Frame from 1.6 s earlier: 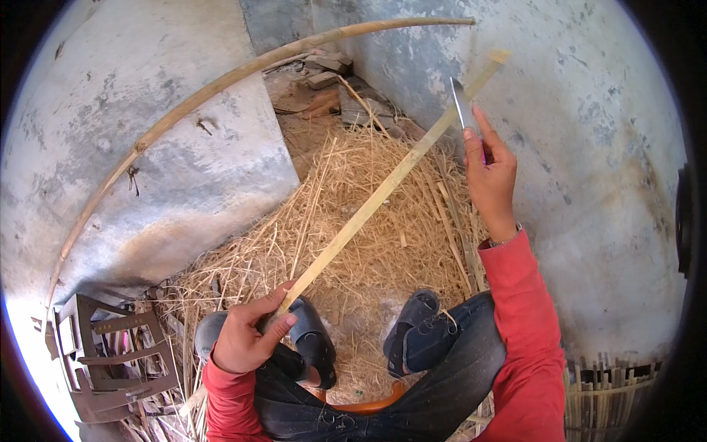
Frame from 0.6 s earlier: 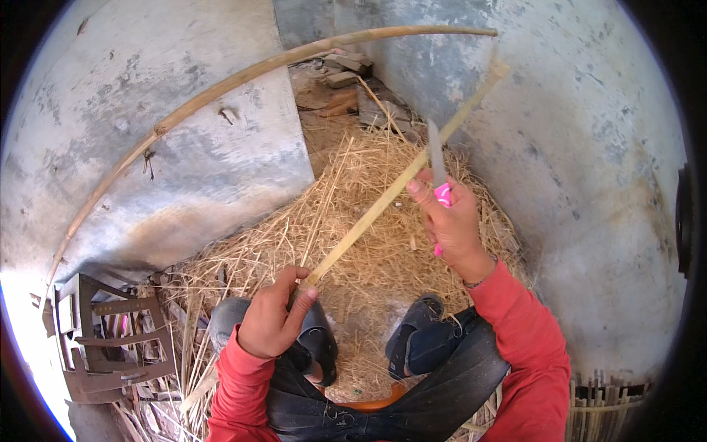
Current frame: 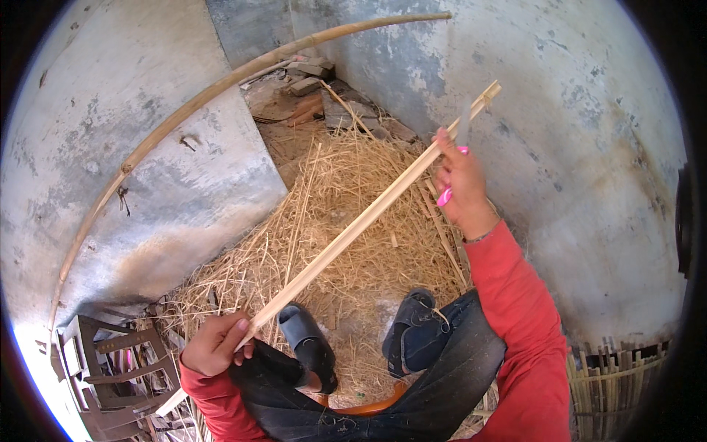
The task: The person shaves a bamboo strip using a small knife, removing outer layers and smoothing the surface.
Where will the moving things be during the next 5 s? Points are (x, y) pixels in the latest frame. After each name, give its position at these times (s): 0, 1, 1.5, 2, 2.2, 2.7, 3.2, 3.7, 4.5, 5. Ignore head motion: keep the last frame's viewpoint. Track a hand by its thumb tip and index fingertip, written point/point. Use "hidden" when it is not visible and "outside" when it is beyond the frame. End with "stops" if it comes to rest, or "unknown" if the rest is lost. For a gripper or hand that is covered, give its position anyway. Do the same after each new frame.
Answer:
flat bamboo strip: (331, 252) (293, 260) (294, 255) (287, 255) (278, 258) (295, 265) (304, 258) (299, 260) stops
small knife with pink handle: (463, 144) (392, 176) (341, 275) (342, 274) (367, 217) (379, 194) (408, 182) (388, 193) (378, 197) (359, 223)
left hand: (243, 321)/(256, 337) (275, 285)/(275, 292) (280, 278)/(280, 281) (277, 276)/(275, 280) (267, 278)/(265, 284) (282, 281)/(281, 286) stops
right hand: (441, 130)/(435, 146) (381, 187)/(387, 204) (331, 286)/(358, 280) (331, 285)/(362, 283) (357, 224)/(379, 235) (382, 207)/(374, 202) (410, 188)/(399, 163) (392, 199)/(383, 176) (386, 206)/(373, 180) (372, 232)/(357, 212)

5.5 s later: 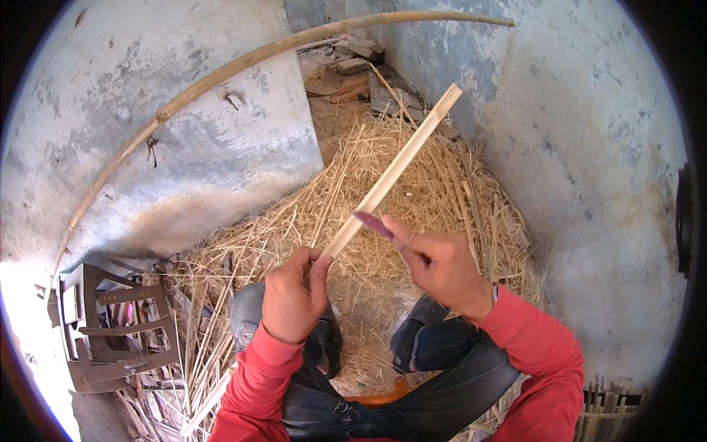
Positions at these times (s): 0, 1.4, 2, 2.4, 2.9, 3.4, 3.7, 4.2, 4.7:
small knife with pink handle: (392, 236) (383, 265) (376, 287) (378, 286) (376, 287) (376, 283) (375, 281) (369, 291) (371, 291)
left hand: (324, 259)/(321, 263) (329, 258)/(335, 254) (335, 262)/(336, 263) (334, 258)/(328, 268) (336, 256)/(328, 269) (332, 256)/(331, 261) (324, 257)/(323, 251) (329, 260)/(329, 265) (330, 259)/(324, 269)
right hand: (403, 243)/(389, 220) (382, 276)/(390, 270) (368, 299)/(378, 303) (370, 294)/(380, 300) (368, 296)/(379, 303) (369, 293)/(380, 293) (376, 301)/(381, 312) (366, 298)/(382, 329) (365, 299)/(378, 324)

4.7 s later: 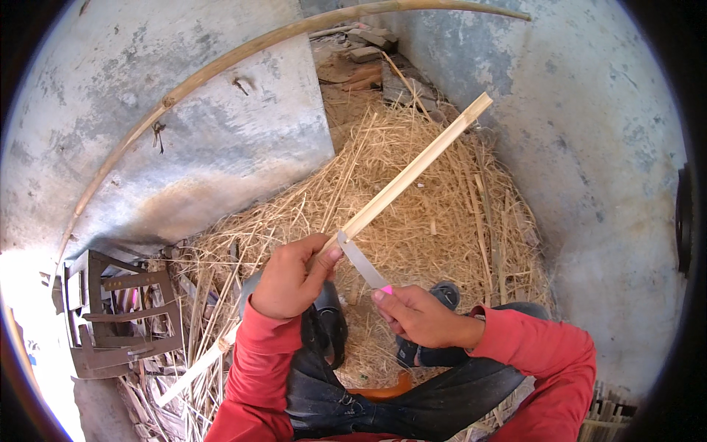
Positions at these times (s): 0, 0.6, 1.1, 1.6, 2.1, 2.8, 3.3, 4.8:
flat bamboo strip: (338, 240) (336, 237) (336, 242) (332, 243) (328, 241) (328, 240) (322, 247) (337, 246)
small knife with pink handle: (381, 285) (381, 284) (385, 286) (384, 284) (405, 257) (385, 288) (472, 192) hidden
left hand: (341, 250)/(333, 260) (341, 239)/(327, 262) (347, 250)/(344, 254) (349, 248)/(342, 252) (351, 248)/(325, 264) (334, 248)/(335, 249) (328, 254)/(329, 253) (338, 246)/(349, 237)
right hand: (374, 293)/(387, 319) (375, 294)/(385, 320) (378, 296)/(387, 320) (379, 295)/(381, 320) (396, 273)/(398, 299) (377, 296)/(400, 327) (459, 206)/(458, 241) (644, 261)/(641, 228)

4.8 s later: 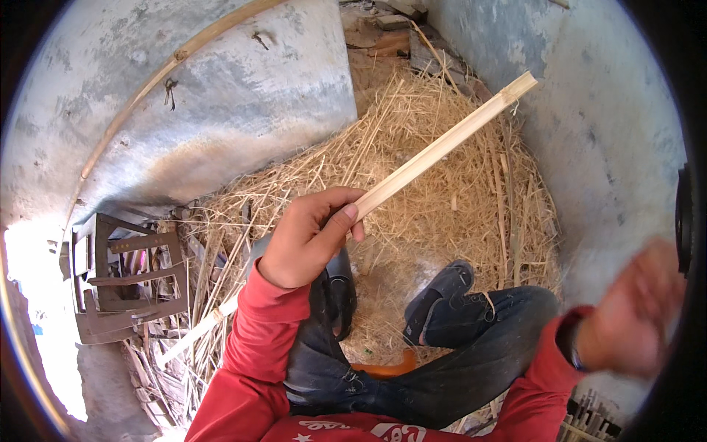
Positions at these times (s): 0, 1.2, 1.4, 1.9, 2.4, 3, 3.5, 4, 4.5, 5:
flat bamboo strip: (356, 211) (349, 203) (349, 199) (352, 195) (349, 195) (350, 197) (348, 194) (375, 212) (393, 215) (416, 218)
small knife with pink handle: hidden (485, 186) (478, 192) (454, 190) (429, 212) (422, 214) (406, 228) (469, 179) (530, 151) (596, 146)
left hand: (357, 212)/(368, 202) (345, 226)/(348, 220) (344, 223)/(351, 212) (346, 219)/(356, 211) (326, 204)/(346, 214) (324, 205)/(331, 218) (322, 203)/(327, 221) (357, 225)/(352, 229) (352, 249)/(347, 256) (347, 267)/(343, 259)
right hand: (671, 272)/(671, 237) (484, 191)/(483, 210) (483, 187)/(485, 224) (456, 193)/(460, 224) (440, 208)/(444, 233) (415, 231)/(418, 242) (414, 231)/(416, 244) (432, 188)/(430, 209) (493, 150)/(495, 174) (574, 128)/(572, 146)

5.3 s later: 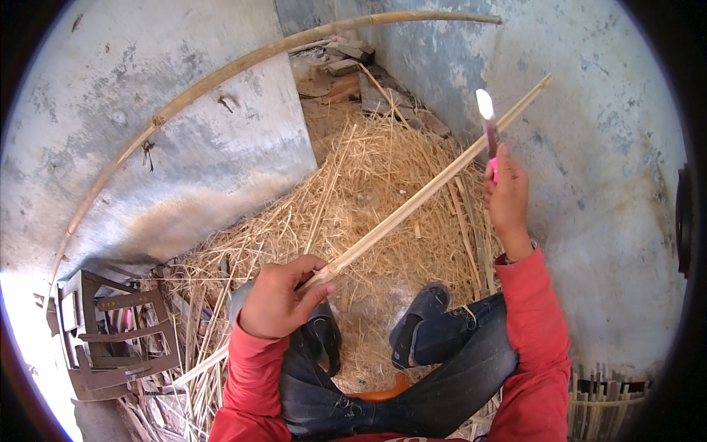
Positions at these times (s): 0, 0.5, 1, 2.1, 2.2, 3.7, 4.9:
flat bamboo strip: (373, 236) (352, 232) (352, 232) (354, 229) (355, 230) (348, 230) (366, 245)
small knife with pink handle: (493, 155) (363, 253) (370, 231) (390, 203) (396, 204) (387, 218) (389, 229)
left hand: (328, 288)/(322, 277) (333, 267)/(320, 263) (328, 272)/(319, 271) (336, 271)/(325, 272) (336, 271)/(325, 272) (335, 265)/(324, 267) (352, 273)/(339, 275)
right hand: (499, 147)/(489, 174) (379, 240)/(385, 253) (379, 237)/(383, 250) (388, 216)/(393, 238) (392, 211)/(396, 233) (382, 222)/(382, 252) (367, 259)/(378, 267)

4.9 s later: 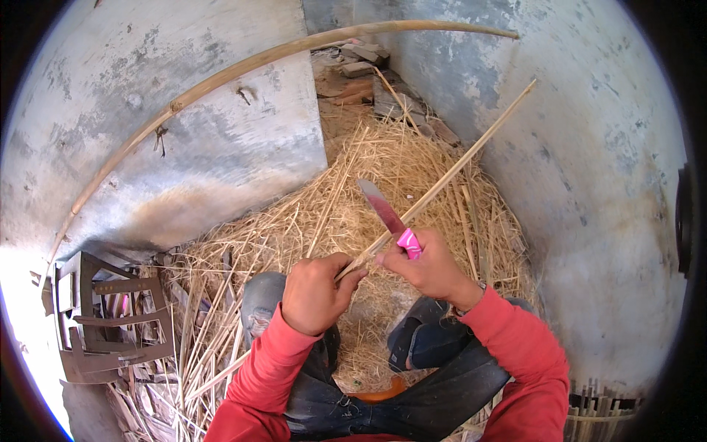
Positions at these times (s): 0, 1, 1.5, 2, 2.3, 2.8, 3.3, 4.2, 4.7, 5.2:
flat bamboo strip: (378, 244) (373, 239) (356, 234) (358, 238) (356, 235) (360, 237) (358, 242) (360, 237) (368, 245) (360, 275)
small knife with pink handle: (401, 230) (427, 213) (380, 249) (404, 217) (386, 227) (370, 257) (370, 261) (393, 236) (486, 169) (451, 193)
left hand: (362, 271)/(348, 273) (354, 270)/(348, 261) (337, 263)/(340, 243) (341, 267)/(336, 255) (339, 267)/(331, 262) (341, 267)/(336, 259) (346, 271)/(336, 262) (346, 270)/(334, 265) (346, 277)/(328, 277) (355, 293)/(345, 276)
right hand: (378, 258)/(388, 267) (404, 234)/(417, 252) (377, 260)/(390, 260) (393, 231)/(402, 235) (381, 240)/(391, 241) (368, 262)/(380, 262) (369, 270)/(385, 270) (391, 244)/(403, 249) (476, 175)/(475, 191) (433, 209)/(448, 211)

